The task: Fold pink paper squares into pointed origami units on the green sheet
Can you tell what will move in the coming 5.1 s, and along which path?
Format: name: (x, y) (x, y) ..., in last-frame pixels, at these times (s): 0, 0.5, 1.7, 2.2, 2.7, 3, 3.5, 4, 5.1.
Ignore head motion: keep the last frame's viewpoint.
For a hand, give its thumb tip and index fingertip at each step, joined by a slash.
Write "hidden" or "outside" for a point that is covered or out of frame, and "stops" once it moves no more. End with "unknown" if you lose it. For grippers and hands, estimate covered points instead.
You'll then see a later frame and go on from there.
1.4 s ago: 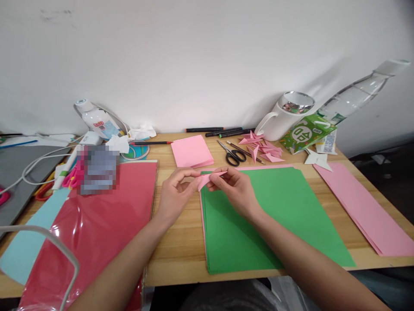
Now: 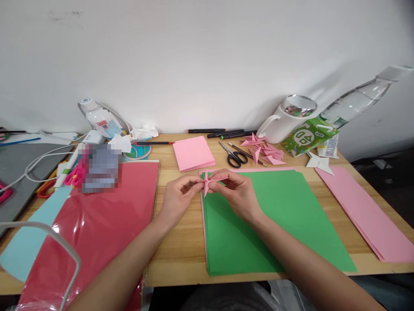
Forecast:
folded pink origami unit: (206, 184) (208, 184) (207, 184) (208, 183) (210, 184) (211, 185) (212, 188) (212, 191) (213, 186)
left hand: (205, 183)/(206, 184) (207, 185)/(211, 191) (204, 187)/(208, 192) (204, 186)/(209, 189) (202, 182)/(205, 184) (207, 186)/(208, 188) (211, 191)/(211, 195) (211, 191)/(207, 199) (212, 188)/(208, 197)

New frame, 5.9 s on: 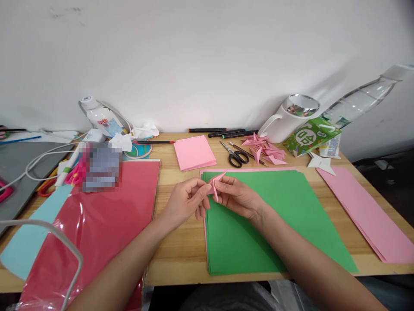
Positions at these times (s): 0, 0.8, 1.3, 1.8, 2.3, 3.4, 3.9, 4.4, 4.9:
left hand: (213, 186)/(210, 196) (216, 190)/(215, 194) (216, 193)/(215, 193) (218, 192)/(216, 199) (221, 201)/(211, 196) (221, 194)/(219, 204) (215, 187)/(216, 195) (211, 184)/(212, 197) (212, 184)/(212, 197)
right hand: (214, 184)/(212, 185) (213, 182)/(212, 183) (214, 182)/(212, 183) (216, 179)/(214, 188) (210, 184)/(214, 184) (208, 188)/(209, 188) (215, 177)/(218, 184) (217, 172)/(213, 183) (210, 181)/(210, 182)

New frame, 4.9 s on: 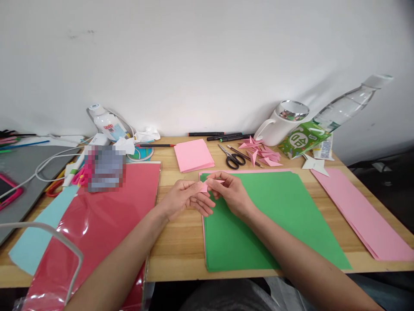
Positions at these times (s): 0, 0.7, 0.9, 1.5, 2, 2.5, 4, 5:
folded pink origami unit: (206, 185) (202, 178) (203, 178) (269, 165) stops
pink paper square: (194, 155) (194, 155) (194, 155) (194, 155) (193, 155) (189, 161) (201, 174) (199, 175)
left hand: (208, 183)/(209, 196) (201, 177)/(198, 191) (202, 179)/(198, 194) (191, 182)/(194, 184) (184, 181)/(194, 171) (182, 175)/(186, 173) (205, 192)/(203, 168) (198, 177)/(191, 165)
right hand: (207, 181)/(207, 182) (212, 175)/(211, 173) (211, 176)/(212, 178) (232, 162)/(231, 157) (211, 178)/(208, 177) (208, 179)/(212, 170) (214, 176)/(213, 159) (205, 182)/(204, 180)

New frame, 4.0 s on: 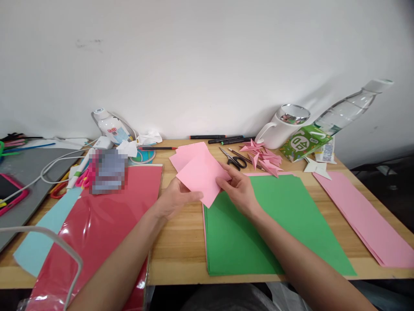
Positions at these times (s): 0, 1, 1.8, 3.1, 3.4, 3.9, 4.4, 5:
left hand: (206, 195)/(205, 171) (200, 180)/(193, 168) (197, 177)/(197, 176) stops
right hand: (216, 179)/(214, 162) (207, 185)/(205, 183) (208, 186)/(210, 188) (208, 184)/(209, 187) (209, 184)/(209, 186) (208, 185)/(209, 186) (208, 185)/(208, 187) (211, 182)/(210, 185)

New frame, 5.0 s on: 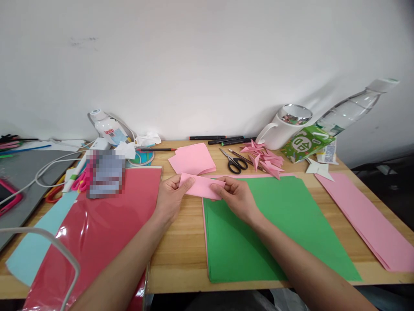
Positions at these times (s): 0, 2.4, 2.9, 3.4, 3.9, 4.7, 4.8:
pink paper square: (201, 187) (225, 204) stops
left hand: (198, 181)/(197, 177) (215, 211)/(214, 213) (220, 209)/(219, 210) (225, 213)/(222, 211) (223, 216)/(223, 209) (223, 216)/(223, 209) (225, 213)/(220, 210)

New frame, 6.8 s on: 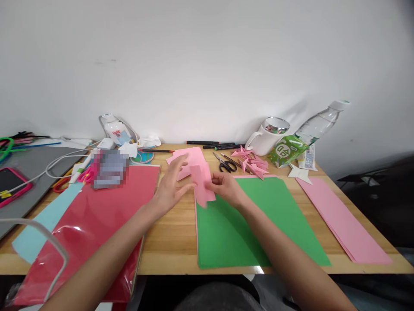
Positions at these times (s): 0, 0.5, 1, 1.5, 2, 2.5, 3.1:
pink paper square: (202, 184) (192, 184) (196, 188) (197, 190) (198, 194) (193, 196) (192, 199)
left hand: (195, 183)/(190, 156) (191, 182)/(191, 186) (185, 189)/(200, 183) (190, 194)/(203, 186) (189, 179)/(195, 180) (195, 186)/(196, 184) (193, 187)/(195, 187)
right hand: (201, 185)/(204, 187) (200, 183)/(199, 183) (210, 171)/(202, 173) (216, 167)/(202, 175) (203, 189)/(202, 166) (197, 189)/(201, 187) (196, 188)/(203, 195)

